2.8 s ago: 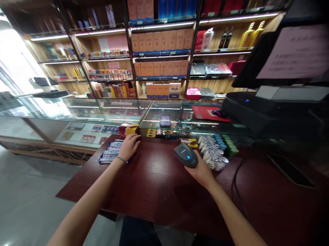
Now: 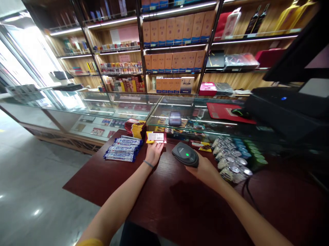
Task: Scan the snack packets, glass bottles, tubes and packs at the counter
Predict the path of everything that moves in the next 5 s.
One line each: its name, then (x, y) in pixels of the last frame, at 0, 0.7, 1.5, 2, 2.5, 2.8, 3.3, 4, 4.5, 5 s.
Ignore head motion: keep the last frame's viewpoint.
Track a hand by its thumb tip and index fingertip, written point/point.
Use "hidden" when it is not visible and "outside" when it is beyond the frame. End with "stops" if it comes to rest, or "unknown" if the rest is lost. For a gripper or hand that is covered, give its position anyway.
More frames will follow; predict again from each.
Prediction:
dark gray barcode scanner: (185, 155) (191, 149) (194, 147) (214, 138) (259, 145) (263, 147) (254, 140) (183, 151) (180, 154) (183, 151)
yellow and red snack packet: (156, 137) (151, 126) (139, 124) (139, 123) (139, 123) (139, 123) (139, 123) (139, 123) (139, 123) hidden
yellow and red snack packet: (202, 146) (202, 146) (202, 146) (202, 146) (214, 147) (214, 147) (203, 144) (156, 138) (156, 138) (152, 131)
left hand: (156, 140)/(156, 135) (150, 132)/(149, 129) (138, 129)/(142, 123) (149, 129)/(150, 121) (205, 151)/(208, 144) (210, 152)/(209, 147) (193, 140)/(193, 142) (157, 141)/(154, 141) (156, 140)/(153, 140) (149, 133)/(147, 132)
right hand: (186, 166)/(185, 157) (190, 159)/(191, 144) (191, 156)/(192, 144) (209, 149)/(209, 140) (257, 158)/(259, 153) (262, 161)/(267, 158) (250, 153)/(253, 150) (182, 161)/(182, 157) (180, 164)/(179, 155) (181, 160)/(181, 150)

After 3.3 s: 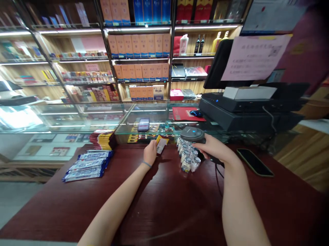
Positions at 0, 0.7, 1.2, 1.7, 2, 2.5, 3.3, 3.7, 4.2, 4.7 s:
dark gray barcode scanner: (193, 135) (147, 153) (146, 157) (148, 153) (145, 151) (146, 151) (179, 152) (213, 171) (218, 173) (180, 162)
yellow and red snack packet: (161, 144) (119, 147) (121, 146) (115, 140) (99, 129) (103, 134) stops
small glass bottle with yellow label: hidden hidden hidden hidden hidden (185, 166) (185, 166) (185, 166) (185, 168) (142, 157)
left hand: (157, 142)/(159, 144) (126, 149)/(123, 149) (125, 149)/(122, 149) (115, 143)/(114, 142) (99, 133)/(101, 129) (105, 138)/(108, 134) (146, 149)/(146, 140) (186, 167)/(183, 152) (188, 170)/(186, 159) (141, 157)/(140, 146)
right hand: (192, 145)/(194, 143) (146, 163)/(147, 160) (145, 166)/(145, 159) (146, 163)/(147, 153) (143, 161)/(144, 151) (143, 161)/(145, 151) (176, 164)/(178, 165) (205, 180)/(211, 190) (210, 184)/(215, 186) (176, 172)/(177, 162)

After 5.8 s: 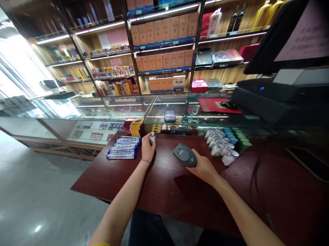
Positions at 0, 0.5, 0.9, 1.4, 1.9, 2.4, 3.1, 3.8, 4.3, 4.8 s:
dark gray barcode scanner: (185, 155) (188, 155) (190, 154) (194, 150) (235, 139) (269, 138) (229, 139) (182, 162) (186, 157) (188, 156)
small glass bottle with yellow label: (152, 139) (149, 130) stops
small glass bottle with yellow label: hidden hidden (218, 149) (218, 149) (219, 149) (220, 149) (174, 144) (162, 141) (155, 139) (147, 133)
left hand: (155, 141)/(152, 134) (151, 134)/(150, 127) (151, 132)/(149, 125) (154, 131)/(150, 124) (201, 146)/(198, 135) (221, 154)/(222, 144) (175, 144)/(172, 135) unknown
right hand: (187, 165)/(188, 156) (190, 164)/(190, 153) (190, 162)/(192, 155) (194, 159)/(193, 150) (226, 147)/(226, 144) (253, 144)/(259, 155) (220, 146)/(224, 154) (185, 171)/(187, 164) (189, 168)/(189, 159) (191, 166)/(191, 157)

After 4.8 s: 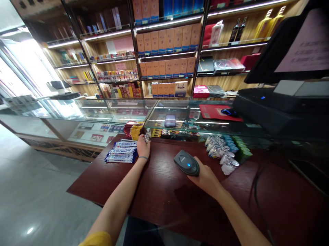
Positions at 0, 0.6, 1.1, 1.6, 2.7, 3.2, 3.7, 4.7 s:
dark gray barcode scanner: (187, 163) (190, 162) (193, 160) hidden (246, 150) (186, 165) (181, 169) (186, 167)
small glass bottle with pink label: (229, 166) (229, 166) (229, 166) (229, 166) (196, 153) (163, 148) (163, 148) (156, 139)
left hand: (149, 141)/(146, 135) (149, 141)/(147, 133) (150, 141)/(147, 132) (197, 155)/(193, 144) (196, 153)/(192, 142) (162, 144)/(163, 139) (161, 144)/(162, 140) (159, 143)/(156, 135)

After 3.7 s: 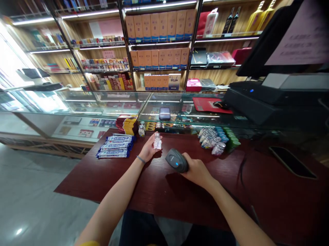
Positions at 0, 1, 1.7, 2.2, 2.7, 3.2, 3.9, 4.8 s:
dark gray barcode scanner: (176, 161) (181, 158) (183, 158) (189, 151) (247, 139) (279, 142) (219, 140) (175, 162)
small glass bottle with pink label: (157, 141) (150, 132) (153, 127) stops
small glass bottle with pink label: (218, 148) (218, 148) (218, 148) (218, 148) (218, 148) (220, 148) (172, 139) (159, 136)
left hand: (156, 137)/(157, 133) (153, 136)/(150, 128) (155, 130)/(151, 122) (161, 131)/(157, 123) (219, 155)/(215, 140) (225, 155)/(224, 143) (172, 140)/(167, 130) unknown
right hand: (181, 169)/(181, 161) (183, 166)/(185, 159) (185, 166)/(186, 159) (190, 161)/(192, 153) (235, 144)/(236, 144) (261, 145)/(264, 154) (213, 148)/(215, 143) (181, 171)/(180, 163)

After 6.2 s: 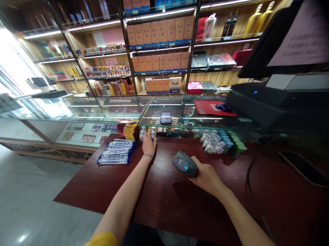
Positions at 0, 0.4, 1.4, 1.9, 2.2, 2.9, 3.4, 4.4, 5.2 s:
dark gray barcode scanner: (185, 165) (194, 156) (255, 144) (239, 145) (203, 150) (176, 171) (178, 168) (182, 164) (247, 144)
small glass bottle with yellow label: (210, 148) (210, 148) (216, 148) (194, 145) (181, 146) (156, 148) (143, 140) (141, 139) (143, 141)
left hand: (156, 138)/(152, 130) (157, 137)/(153, 130) (216, 153)/(216, 142) (193, 146)/(189, 136) unknown
right hand: (190, 173)/(189, 165) (197, 166)/(198, 158) (244, 150)/(248, 149) (231, 151)/(237, 144) (203, 160)/(206, 148) (182, 179)/(181, 170) (183, 177)/(182, 167) (186, 173)/(186, 164) (238, 151)/(244, 146)

